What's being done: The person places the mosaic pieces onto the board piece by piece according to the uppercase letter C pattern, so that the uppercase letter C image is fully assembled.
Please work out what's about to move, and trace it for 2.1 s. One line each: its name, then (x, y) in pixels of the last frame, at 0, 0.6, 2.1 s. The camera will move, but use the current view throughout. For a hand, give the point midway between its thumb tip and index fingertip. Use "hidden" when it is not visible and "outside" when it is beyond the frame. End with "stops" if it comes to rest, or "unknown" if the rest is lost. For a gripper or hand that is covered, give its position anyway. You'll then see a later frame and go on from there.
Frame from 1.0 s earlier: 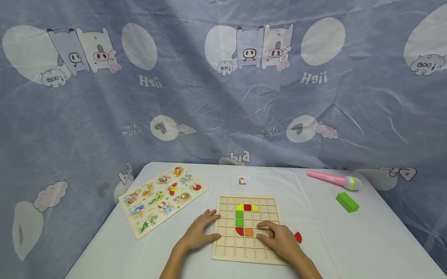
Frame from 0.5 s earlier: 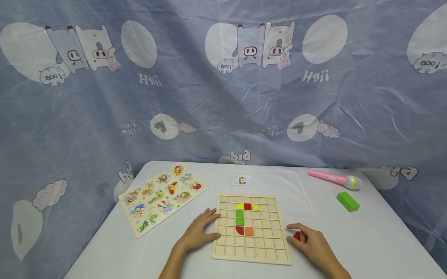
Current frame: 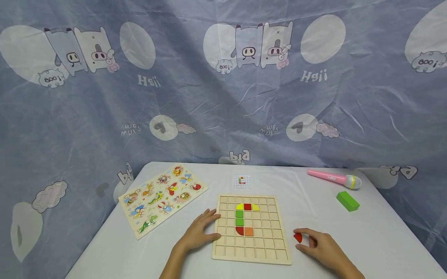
red quarter-circle mosaic piece: (298, 237) (300, 238) (260, 230)
right hand: (300, 240) (302, 239) (263, 232)

